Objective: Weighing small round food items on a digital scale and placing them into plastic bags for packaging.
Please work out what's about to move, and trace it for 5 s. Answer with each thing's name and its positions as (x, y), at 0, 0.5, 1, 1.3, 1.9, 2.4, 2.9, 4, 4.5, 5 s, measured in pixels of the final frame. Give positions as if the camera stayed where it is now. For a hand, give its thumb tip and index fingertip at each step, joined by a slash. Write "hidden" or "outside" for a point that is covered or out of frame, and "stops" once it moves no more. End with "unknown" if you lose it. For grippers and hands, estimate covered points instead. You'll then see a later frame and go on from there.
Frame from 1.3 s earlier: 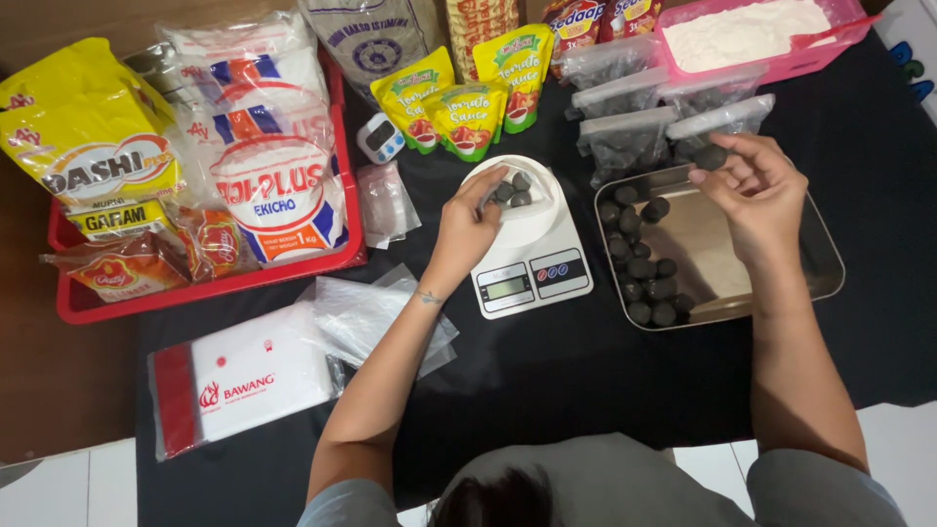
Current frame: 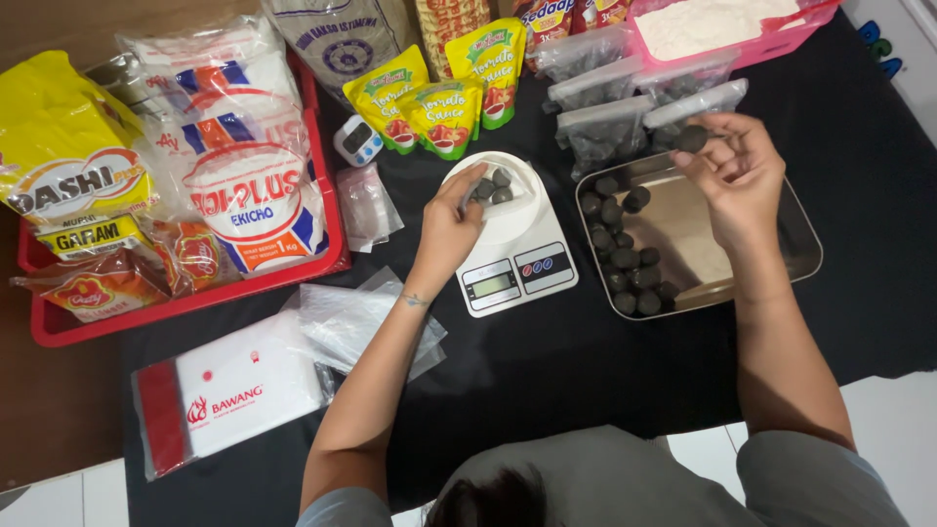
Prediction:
dark round food ball: (691, 139) (700, 139) (695, 142) (694, 143) (694, 144) (691, 144) (698, 137) (497, 185) (499, 191) (509, 194)
right hand: (677, 156)/(706, 123) (679, 154)/(712, 126) (673, 157)/(705, 131) (672, 159)/(705, 131) (673, 158)/(705, 131) (671, 160)/(702, 133) (677, 156)/(711, 130) (503, 201)/(497, 180) (502, 201)/(498, 196) (596, 159)/(589, 152)

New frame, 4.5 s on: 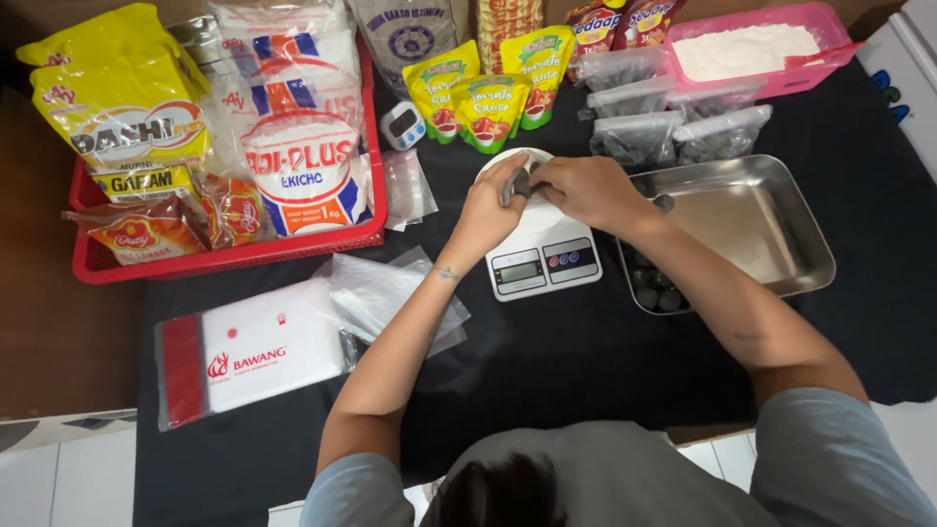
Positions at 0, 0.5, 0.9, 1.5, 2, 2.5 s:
dark round food ball: (663, 203) (663, 203) (663, 203) (668, 203) (698, 158) (701, 155)
right hand: (540, 190)/(536, 185) (640, 152)/(635, 143) (694, 172)/(675, 166) (660, 219)/(657, 194) (685, 178)/(710, 148) (690, 170)/(717, 142)

